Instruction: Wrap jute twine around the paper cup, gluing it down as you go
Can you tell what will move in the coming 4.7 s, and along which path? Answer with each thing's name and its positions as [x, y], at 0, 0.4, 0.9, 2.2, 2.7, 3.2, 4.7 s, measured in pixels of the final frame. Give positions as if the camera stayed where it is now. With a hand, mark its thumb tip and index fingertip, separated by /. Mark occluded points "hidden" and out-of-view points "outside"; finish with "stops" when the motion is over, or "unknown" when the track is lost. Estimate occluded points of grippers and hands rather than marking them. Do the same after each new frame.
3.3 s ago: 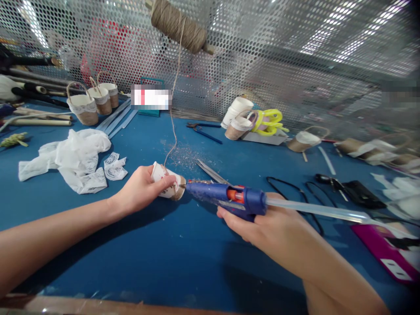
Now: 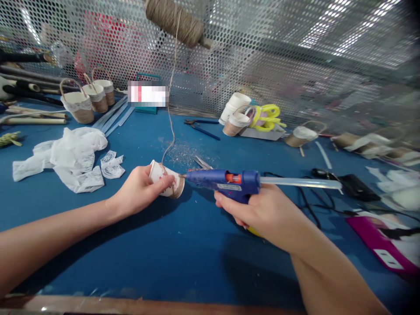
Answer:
white printed paper cup: [167, 180] [168, 181] [166, 179] [166, 179] [168, 182] [169, 182] [183, 210]
blue hot glue gun: [227, 183] [226, 182] [224, 195] [223, 193] [221, 178] [238, 146] [239, 160]
jute twine strand: [174, 138] [174, 138] [174, 138] [174, 138] [173, 138] [174, 137] [183, 147]
left hand: [175, 177]/[172, 183] [175, 178]/[172, 185] [175, 172]/[172, 179] [175, 172]/[171, 179] [175, 179]/[170, 185] [175, 178]/[171, 182] [191, 210]/[184, 214]
right hand: [216, 194]/[225, 211] [213, 193]/[225, 209] [238, 207]/[213, 211] [232, 204]/[216, 214] [211, 190]/[223, 205] [234, 153]/[235, 162] [190, 191]/[186, 188]

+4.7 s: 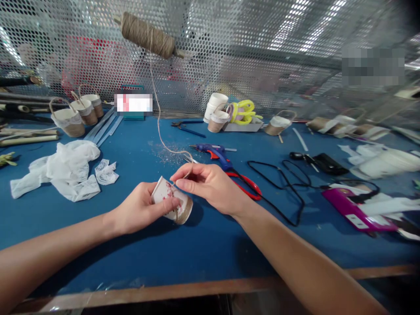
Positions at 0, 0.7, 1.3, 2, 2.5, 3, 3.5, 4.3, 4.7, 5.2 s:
white printed paper cup: [173, 201] [170, 194] [170, 194] [169, 194] [168, 193] [168, 192] [160, 182] [161, 180] [168, 182] [167, 189]
left hand: [179, 200]/[174, 206] [177, 188]/[175, 190] [177, 192]/[175, 193] [176, 191]/[175, 194] [175, 191]/[174, 192] [174, 192]/[173, 194] [167, 173]/[169, 175] [168, 179]/[169, 175] [173, 190]/[175, 190] [175, 196]/[175, 192]
right hand: [175, 183]/[172, 182] [183, 173]/[189, 168] [183, 173]/[187, 171] [183, 171]/[186, 171] [182, 174]/[185, 173] [180, 177]/[184, 177] [177, 178]/[175, 173] [177, 188]/[174, 169] [181, 175]/[177, 171] [180, 175]/[171, 177]

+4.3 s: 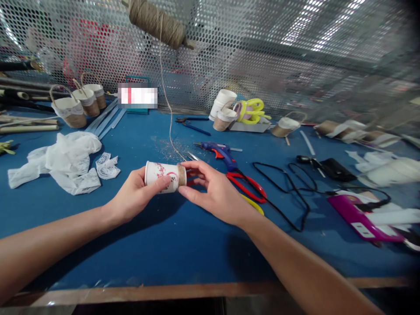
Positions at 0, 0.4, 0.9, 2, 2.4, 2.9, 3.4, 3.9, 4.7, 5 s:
white printed paper cup: [165, 178] [172, 181] [172, 187] [173, 193] [173, 193] [173, 192] [171, 192] [171, 191] [169, 192] [164, 182]
jute twine strand: [171, 137] [172, 137] [171, 138] [167, 146] [169, 147] [168, 147] [166, 147] [166, 148] [162, 148] [162, 144]
left hand: [173, 177]/[173, 173] [177, 188]/[179, 188] [179, 196]/[179, 190] [181, 198]/[180, 194] [181, 197]/[180, 193] [181, 200]/[178, 196] [181, 202]/[173, 197] [181, 202]/[173, 198] [175, 182]/[177, 185] [165, 171]/[174, 171]
right hand: [181, 187]/[179, 167] [187, 174]/[182, 168] [186, 174]/[176, 175] [182, 177]/[183, 182] [183, 176]/[185, 181] [181, 177]/[182, 183] [180, 177]/[180, 181] [179, 177]/[180, 181] [179, 172]/[178, 177] [186, 166]/[185, 175]

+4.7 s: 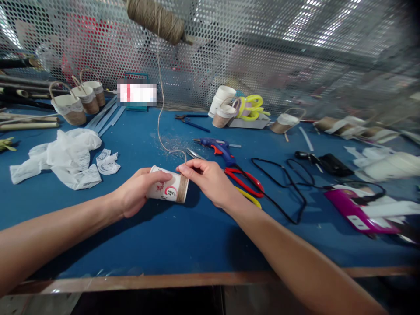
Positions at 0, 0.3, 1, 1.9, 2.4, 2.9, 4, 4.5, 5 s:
white printed paper cup: [169, 186] [164, 177] [164, 176] [166, 176] [167, 176] [167, 176] [163, 178] [164, 178] [169, 173]
left hand: [174, 176]/[177, 179] [165, 166]/[173, 166] [168, 166]/[172, 168] [170, 170]/[175, 170] [173, 172]/[178, 172] [172, 171]/[178, 172] [166, 166]/[172, 168] [167, 167]/[173, 169] [175, 170]/[180, 171]
right hand: [178, 166]/[177, 172] [185, 161]/[184, 170] [179, 178]/[183, 179] [180, 180]/[186, 181] [181, 178]/[186, 181] [181, 176]/[186, 181] [180, 182]/[182, 180] [179, 183]/[183, 182] [185, 169]/[190, 175]

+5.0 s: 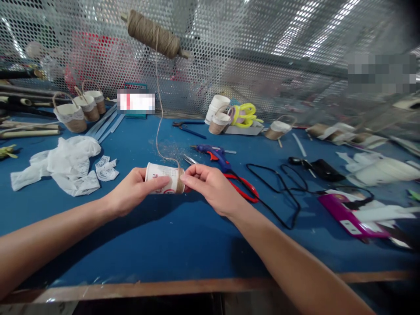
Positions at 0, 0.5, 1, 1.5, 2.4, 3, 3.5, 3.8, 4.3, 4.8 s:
blue hot glue gun: [215, 154] [215, 154] [216, 150] [216, 147] [215, 181] [215, 183] [216, 184] [210, 191] [216, 184] [216, 184]
jute twine strand: [157, 144] [159, 143] [152, 138] stops
left hand: [171, 177]/[175, 178] [180, 183]/[176, 177] [175, 180]/[175, 182] [168, 169]/[167, 175] [165, 164]/[165, 172] stops
right hand: [180, 176]/[185, 182] [184, 169]/[178, 171] [199, 153]/[196, 150] [214, 154]/[214, 149] [202, 188]/[212, 199] [205, 193]/[208, 203] [209, 191]/[202, 196] [206, 195]/[202, 203] [212, 192]/[200, 194] [216, 190]/[201, 192]

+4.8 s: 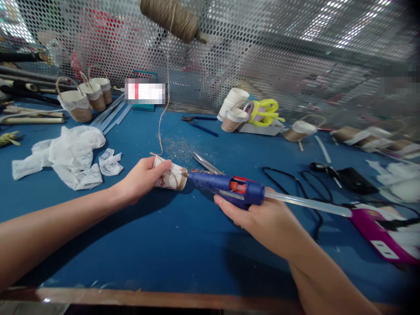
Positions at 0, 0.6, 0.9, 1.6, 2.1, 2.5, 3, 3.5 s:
blue hot glue gun: [231, 189] [231, 191] [231, 191] [232, 194] [232, 193] [230, 196] [228, 197] [230, 192]
right hand: [232, 197]/[212, 197] [228, 196]/[217, 199] [231, 200]/[217, 204] [233, 198]/[220, 207] [233, 193]/[220, 205] [238, 200]/[219, 205] [230, 205]/[215, 210] [237, 196]/[217, 200]

